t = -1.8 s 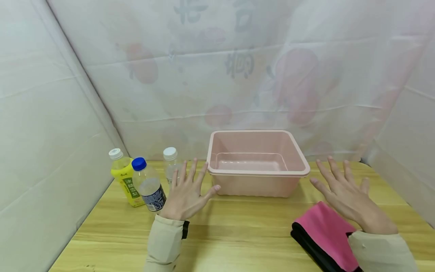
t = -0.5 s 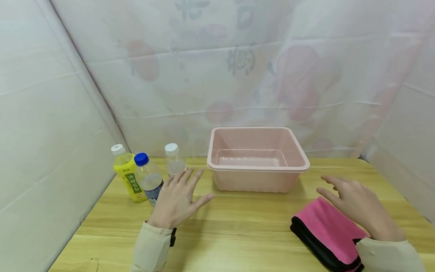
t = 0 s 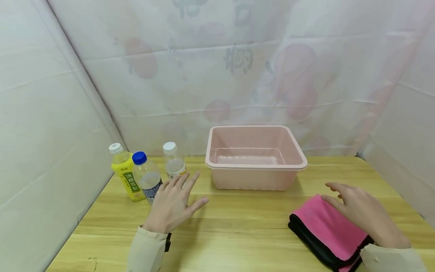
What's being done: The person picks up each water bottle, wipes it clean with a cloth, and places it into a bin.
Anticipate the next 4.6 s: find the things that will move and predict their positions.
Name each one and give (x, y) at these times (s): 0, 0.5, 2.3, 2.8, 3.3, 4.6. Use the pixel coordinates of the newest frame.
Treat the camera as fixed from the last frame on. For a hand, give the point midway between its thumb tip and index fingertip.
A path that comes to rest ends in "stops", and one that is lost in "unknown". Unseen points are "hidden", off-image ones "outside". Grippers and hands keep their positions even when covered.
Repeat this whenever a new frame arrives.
pink cloth with black trim: (328, 230) (328, 230) hidden (323, 227) (313, 216) (308, 217)
left hand: (209, 186) (203, 189) (197, 177) (193, 175) (193, 174) (159, 158)
right hand: (332, 192) (339, 200) unknown

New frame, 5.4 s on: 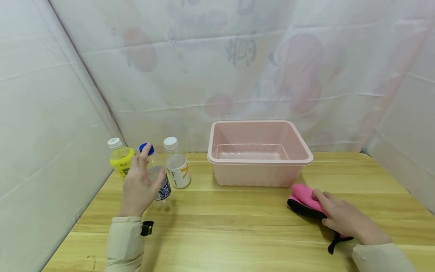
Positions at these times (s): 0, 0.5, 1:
clear bottle with blue cap: (158, 179) (162, 180) (180, 179)
pink cloth with black trim: (313, 206) (308, 200) (301, 193)
left hand: (161, 158) (165, 164) (186, 166)
right hand: (326, 210) (321, 202) (310, 194)

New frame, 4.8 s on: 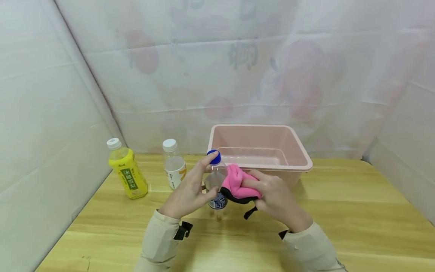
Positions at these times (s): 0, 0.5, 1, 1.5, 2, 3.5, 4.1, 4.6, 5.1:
pink cloth with black trim: (240, 185) (238, 200) (237, 215) (240, 195) (245, 169) (235, 213) (246, 170) (244, 170) (241, 192)
right hand: (258, 192) (260, 208) (255, 217) (249, 195) (254, 176) (253, 215) (254, 175) (252, 175) (256, 201)

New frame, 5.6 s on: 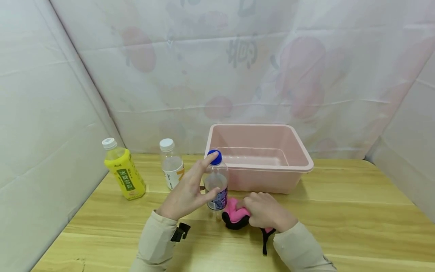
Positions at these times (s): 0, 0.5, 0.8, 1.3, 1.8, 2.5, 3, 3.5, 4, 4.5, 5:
pink cloth with black trim: (237, 214) (243, 179) (242, 171) (239, 176) (235, 215) (242, 183) (242, 169) (243, 189) (238, 214) (253, 200) (245, 166)
right hand: (256, 216) (251, 184) (250, 176) (251, 185) (253, 219) (251, 185) (249, 175) (252, 196) (254, 219) (264, 203) (254, 174)

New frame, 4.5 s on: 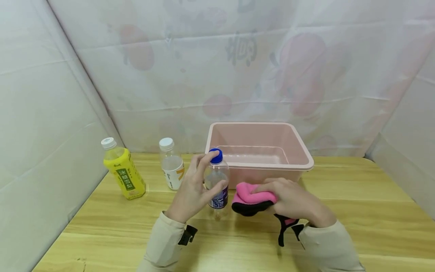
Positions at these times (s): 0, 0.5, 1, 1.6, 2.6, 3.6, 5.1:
pink cloth with black trim: (254, 199) (246, 165) (238, 174) (238, 202) (237, 211) (236, 169) (239, 203)
right hand: (264, 202) (255, 174) (248, 184) (256, 211) (254, 214) (246, 177) (252, 205)

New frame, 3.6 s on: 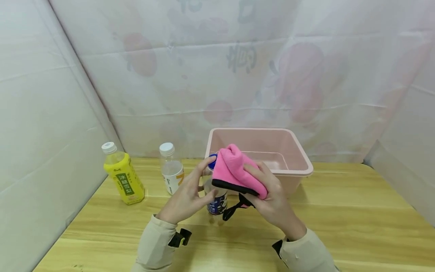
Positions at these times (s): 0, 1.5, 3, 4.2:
pink cloth with black trim: (237, 173) (239, 208) (239, 196) (236, 201)
right hand: (246, 182) (252, 210) (252, 203) (248, 198)

